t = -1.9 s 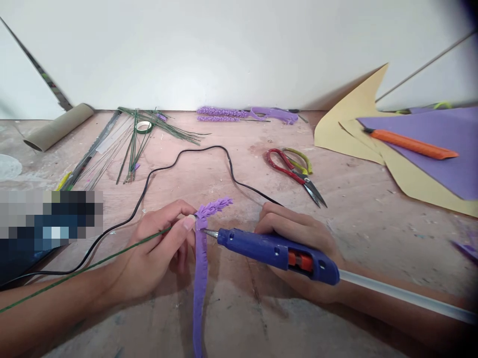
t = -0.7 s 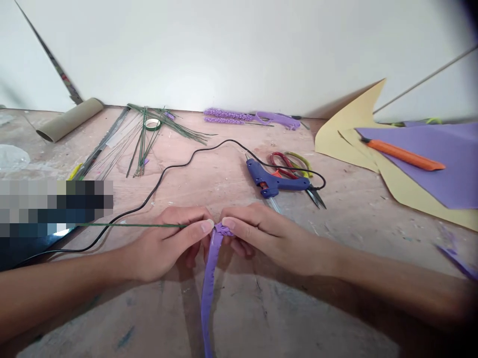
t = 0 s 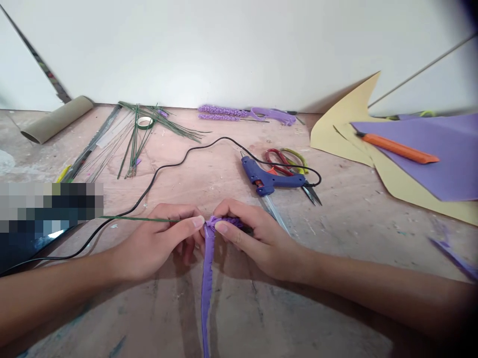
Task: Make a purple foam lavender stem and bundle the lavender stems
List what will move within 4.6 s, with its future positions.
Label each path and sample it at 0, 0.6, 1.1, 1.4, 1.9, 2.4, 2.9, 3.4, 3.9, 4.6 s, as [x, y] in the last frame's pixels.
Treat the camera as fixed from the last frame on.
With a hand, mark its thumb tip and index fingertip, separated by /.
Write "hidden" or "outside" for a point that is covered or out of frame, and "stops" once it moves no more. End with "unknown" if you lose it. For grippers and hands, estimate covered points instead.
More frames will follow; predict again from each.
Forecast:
purple foam lavender on green wire with trailing fringed strip: [210, 225] [212, 229] [213, 232] [211, 232] [211, 229] [214, 233] [212, 236] [212, 231] [212, 234] [213, 227]
left hand: [207, 219]/[200, 250] [210, 224]/[204, 250] [219, 250]/[211, 262] [219, 251]/[216, 268] [206, 220]/[204, 251] [217, 244]/[220, 254] [212, 230]/[213, 257] [210, 223]/[213, 251] [213, 228]/[210, 250] [212, 225]/[216, 249]
right hand: [215, 222]/[216, 234] [218, 229]/[218, 237] [216, 222]/[221, 241] [215, 227]/[221, 239] [217, 229]/[219, 232] [218, 230]/[218, 235] [216, 234]/[221, 246] [221, 230]/[215, 234] [220, 230]/[217, 236] [216, 230]/[213, 229]

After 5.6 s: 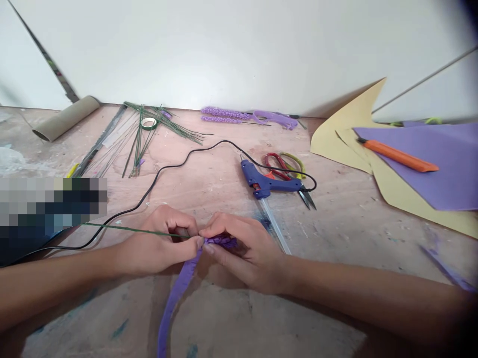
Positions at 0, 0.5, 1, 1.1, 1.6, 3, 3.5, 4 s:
blue hot glue gun: [264, 183] [263, 183] [259, 177] [258, 180] [261, 200] [252, 200] stops
purple foam lavender on green wire with trailing fringed strip: [202, 243] [197, 222] [197, 221] [198, 217] [196, 225] [235, 245] [235, 237] [228, 198]
left hand: [212, 242]/[182, 254] [203, 218]/[194, 242] [202, 216]/[180, 240] [205, 213]/[184, 236] [197, 214]/[194, 236] [219, 289]/[203, 289] [194, 288]/[191, 282] [186, 235]/[174, 242]
right hand: [204, 247]/[201, 246] [279, 183]/[269, 177] [260, 192]/[254, 186] [254, 194]/[250, 190] [247, 203]/[256, 204] [227, 150]/[233, 148] [229, 147]/[231, 151] [266, 116]/[264, 127]

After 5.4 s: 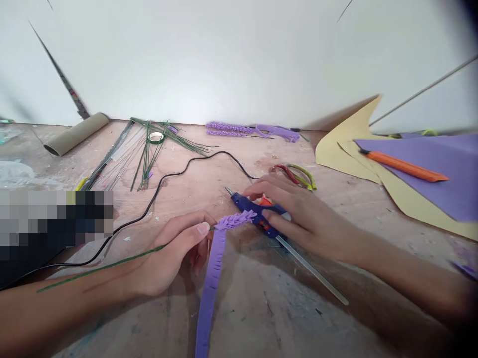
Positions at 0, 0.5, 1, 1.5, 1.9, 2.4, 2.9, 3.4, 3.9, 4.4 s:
blue hot glue gun: [260, 214] [260, 200] [292, 267] [290, 267] [292, 266] [296, 269] [297, 272] [296, 273] [293, 273] [289, 270]
left hand: [212, 221]/[215, 244] [214, 221]/[215, 239] [213, 221]/[215, 236] [218, 226]/[218, 239] stops
right hand: [263, 211]/[244, 205] [267, 205]/[257, 196] [271, 256]/[267, 247] [266, 258]/[265, 248] [269, 257]/[273, 251] [271, 257]/[277, 253] [271, 261]/[278, 254] [272, 267]/[278, 256] [280, 275]/[276, 259] [274, 270]/[273, 257]

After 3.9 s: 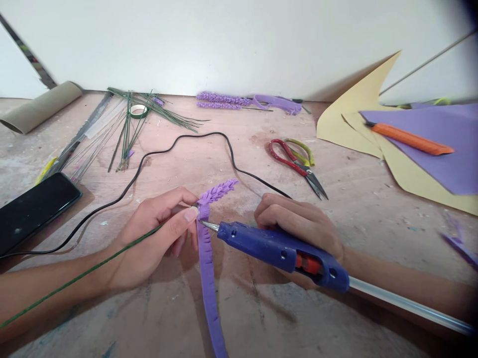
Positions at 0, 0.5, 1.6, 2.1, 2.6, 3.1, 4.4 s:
blue hot glue gun: [282, 252] [279, 248] [274, 180] [277, 183] stops
purple foam lavender on green wire with trailing fringed strip: [202, 209] [203, 208] [211, 220] [213, 227] [213, 222] [213, 223] [213, 231]
left hand: [200, 206]/[202, 222] [201, 206]/[202, 222] [206, 224]/[204, 245] [210, 227]/[209, 248] [209, 219]/[211, 247] [215, 246]/[211, 258] [205, 252]/[199, 272]
right hand: [267, 256]/[265, 239] [262, 250]/[262, 236] [298, 181]/[274, 176] [220, 217]/[225, 235] [222, 219]/[223, 226] [221, 228]/[210, 225] [218, 232]/[211, 241]

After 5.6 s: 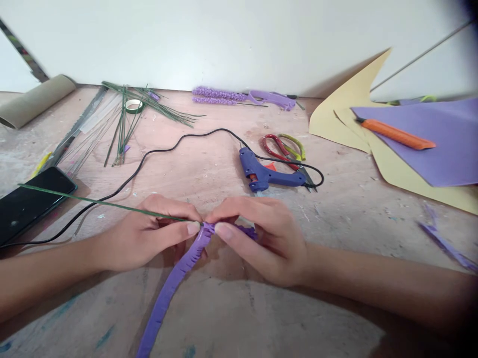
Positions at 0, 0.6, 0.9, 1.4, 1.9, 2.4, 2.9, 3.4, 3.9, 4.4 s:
purple foam lavender on green wire with trailing fringed strip: [207, 228] [205, 225] [204, 226] [202, 234] [203, 234] [200, 233] [201, 232] [200, 233] [198, 234] [194, 227]
left hand: [204, 225]/[203, 245] [204, 241]/[203, 244] [206, 239]/[202, 246] [211, 225]/[205, 249] [209, 234]/[196, 250] [202, 224]/[189, 253] [202, 224]/[186, 254] [203, 223]/[184, 260] [209, 231]/[183, 253] [201, 220]/[182, 243]
right hand: [217, 224]/[207, 229] [211, 219]/[212, 225] [210, 223]/[212, 231] [210, 230]/[209, 239] [210, 228]/[212, 244] [204, 230]/[212, 240] [206, 230]/[213, 240] [206, 234]/[214, 248] [213, 235]/[215, 255] [237, 189]/[230, 183]

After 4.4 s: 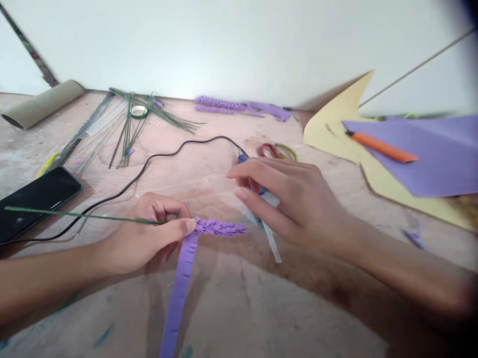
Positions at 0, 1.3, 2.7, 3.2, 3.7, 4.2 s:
blue hot glue gun: [258, 177] [273, 241] [268, 247] [269, 246] [270, 247] [271, 251]
purple foam lavender on green wire with trailing fringed strip: [195, 227] [192, 209] [197, 210] stops
left hand: [202, 220]/[183, 242] [188, 198]/[182, 234] stops
right hand: [236, 192]/[230, 186] [262, 243]/[245, 229] [242, 242]/[250, 238] stops

